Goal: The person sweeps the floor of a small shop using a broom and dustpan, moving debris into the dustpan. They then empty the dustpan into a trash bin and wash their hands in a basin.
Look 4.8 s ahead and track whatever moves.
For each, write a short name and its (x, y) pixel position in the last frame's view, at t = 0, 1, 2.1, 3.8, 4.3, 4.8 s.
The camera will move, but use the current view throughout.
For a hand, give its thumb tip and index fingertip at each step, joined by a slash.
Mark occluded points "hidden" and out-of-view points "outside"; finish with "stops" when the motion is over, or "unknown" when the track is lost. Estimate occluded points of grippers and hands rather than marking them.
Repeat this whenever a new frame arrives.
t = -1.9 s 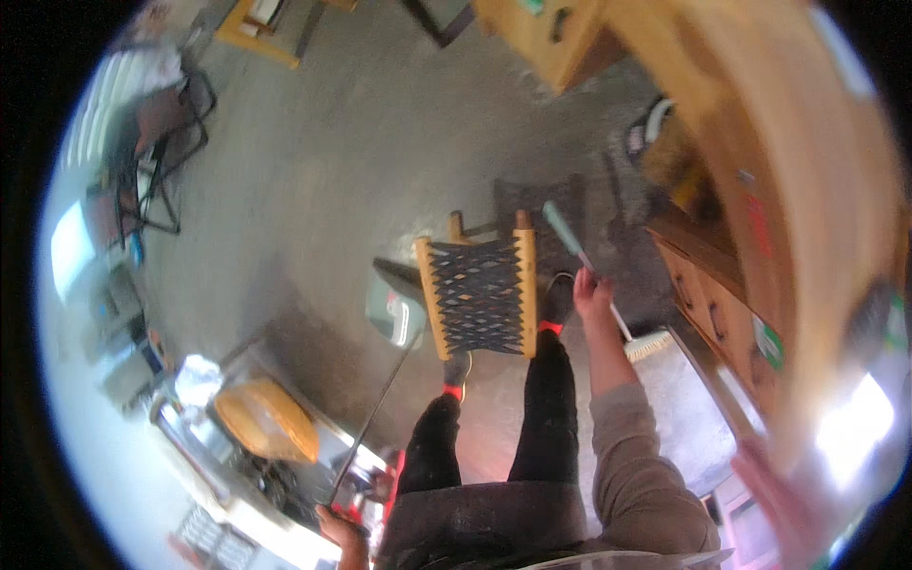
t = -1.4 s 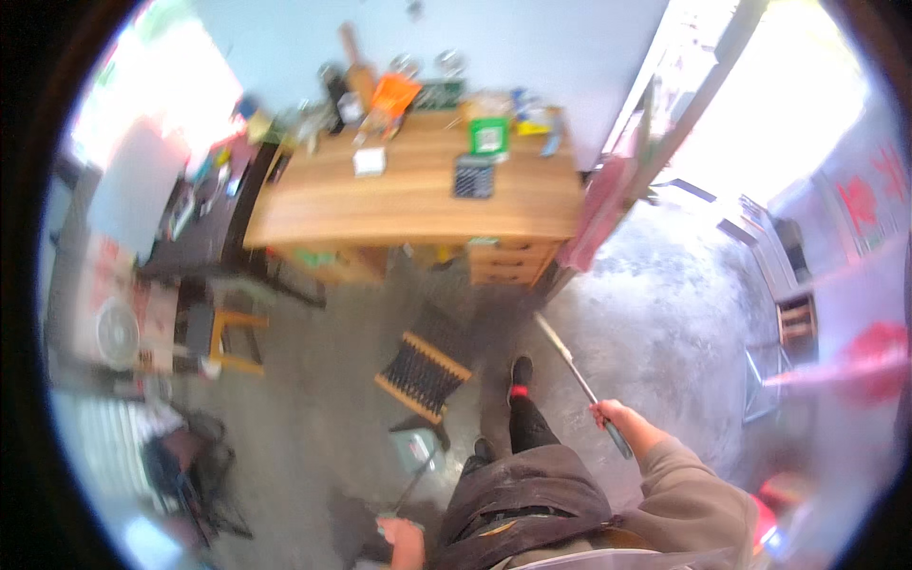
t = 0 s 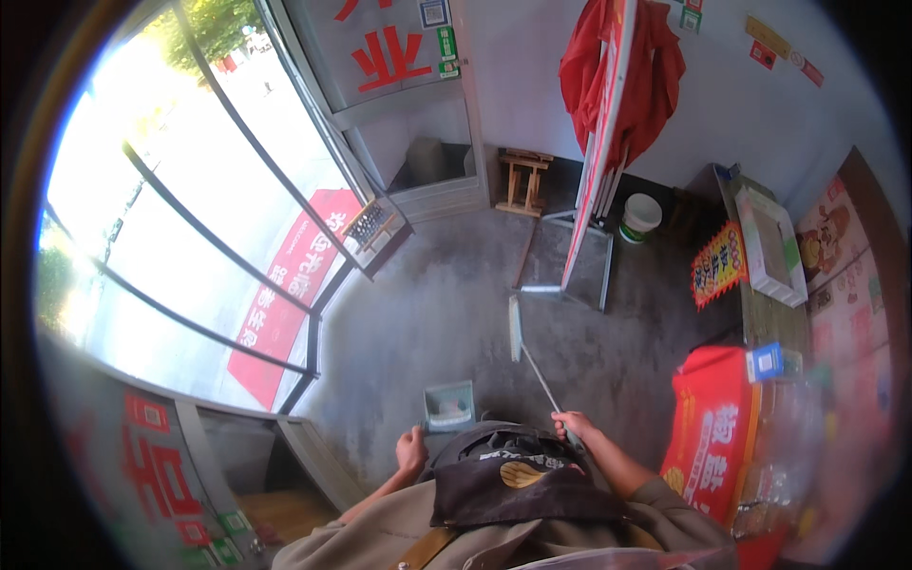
broom with gray-green grip: (534, 368) (547, 187) (525, 129) (523, 121) (526, 122) (525, 132)
long-handled green dustpan: (449, 409) (495, 70) (474, 55) (482, 67) (470, 89) (472, 75)
left hand: (417, 427)/(422, 442) (495, 96)/(495, 102) (484, 40)/(475, 45) (465, 52)/(462, 53) (439, 63)/(435, 59) (447, 50)/(446, 55)
right hand: (552, 413)/(555, 419) (555, 214)/(554, 219) (554, 140)/(553, 145) (553, 121)/(554, 125) (553, 123)/(554, 126) (556, 135)/(558, 138)

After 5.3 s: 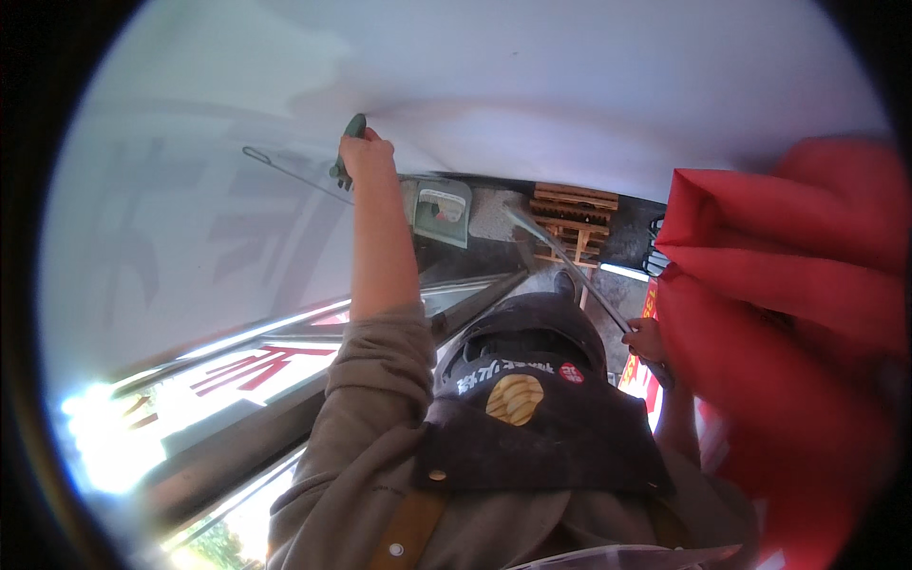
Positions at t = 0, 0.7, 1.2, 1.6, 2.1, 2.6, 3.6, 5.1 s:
broom with gray-green grip: (573, 268) (569, 268) (506, 245) (433, 276) (409, 264) (435, 228) (435, 228) hidden
long-handled green dustpan: (439, 211) (453, 200) (413, 205) (413, 205) (413, 205) (413, 205) hidden hidden
metal-framed glass door with red 开业 lettering: (242, 392) (242, 392) (242, 392) (242, 392) (242, 392) (253, 396) (278, 310) hidden
left hand: (345, 132)/(354, 131) (375, 162)/(384, 156) (530, 195)/(528, 189) (575, 209)/(575, 201) (473, 371)/(476, 354) (446, 383)/(455, 379) (416, 262)/(425, 242) (670, 465)/(667, 460)
right hand: (626, 339)/(629, 341) (621, 342)/(622, 342) (625, 308)/(631, 312) (520, 273)/(511, 270) (421, 219)/(425, 227) (522, 223)/(523, 226) (575, 431)/(572, 435) (665, 509)/(662, 505)

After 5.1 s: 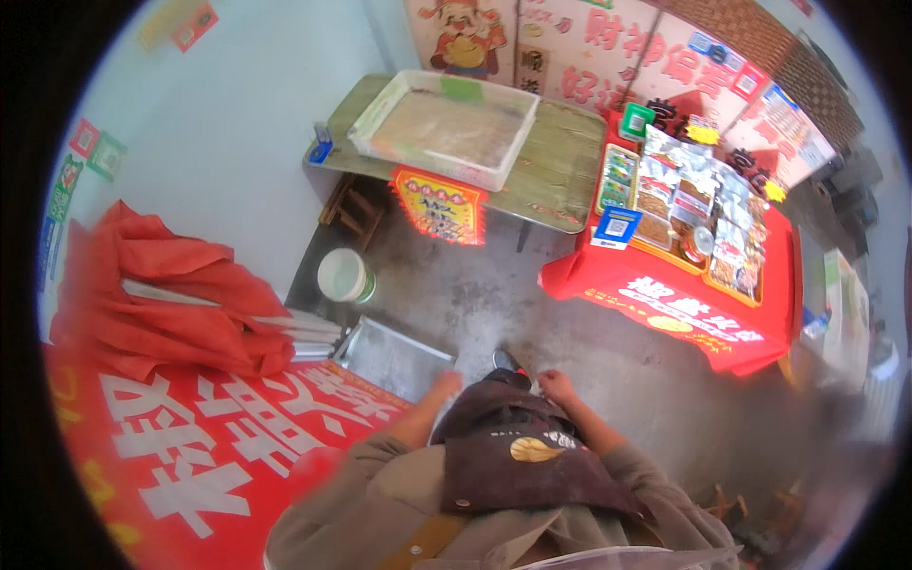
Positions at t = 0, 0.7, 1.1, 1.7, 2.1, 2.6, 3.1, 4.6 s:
left hand: (463, 376)/(460, 379) (368, 341)/(374, 343) (342, 287)/(348, 288) (353, 292)/(356, 291) (348, 284)/(353, 280) (355, 288)/(359, 287) (351, 281)/(353, 277) (247, 237)/(255, 218)
right hand: (540, 377)/(540, 378) (428, 262)/(430, 266) (359, 263)/(360, 266) (360, 283)/(364, 282) (347, 292)/(351, 295) (357, 284)/(356, 290) (348, 285)/(351, 290) (251, 208)/(256, 214)

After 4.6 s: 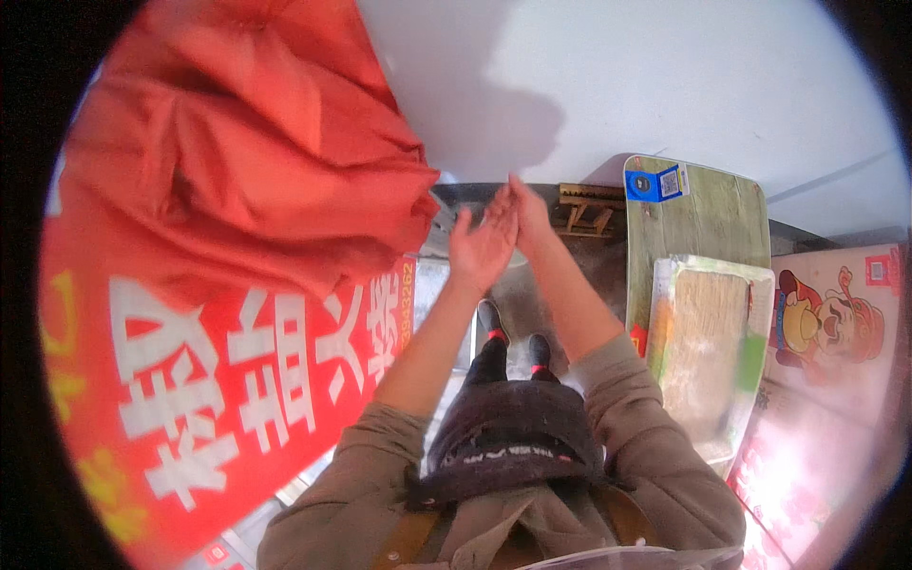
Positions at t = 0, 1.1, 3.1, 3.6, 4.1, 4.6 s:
left hand: (465, 209)/(501, 204) (438, 535)/(444, 533) outside outside outside outside
right hand: (516, 175)/(510, 195) (506, 347)/(508, 345) (355, 530)/(359, 529) (367, 540)/(371, 538) (371, 550)/(373, 550) outside

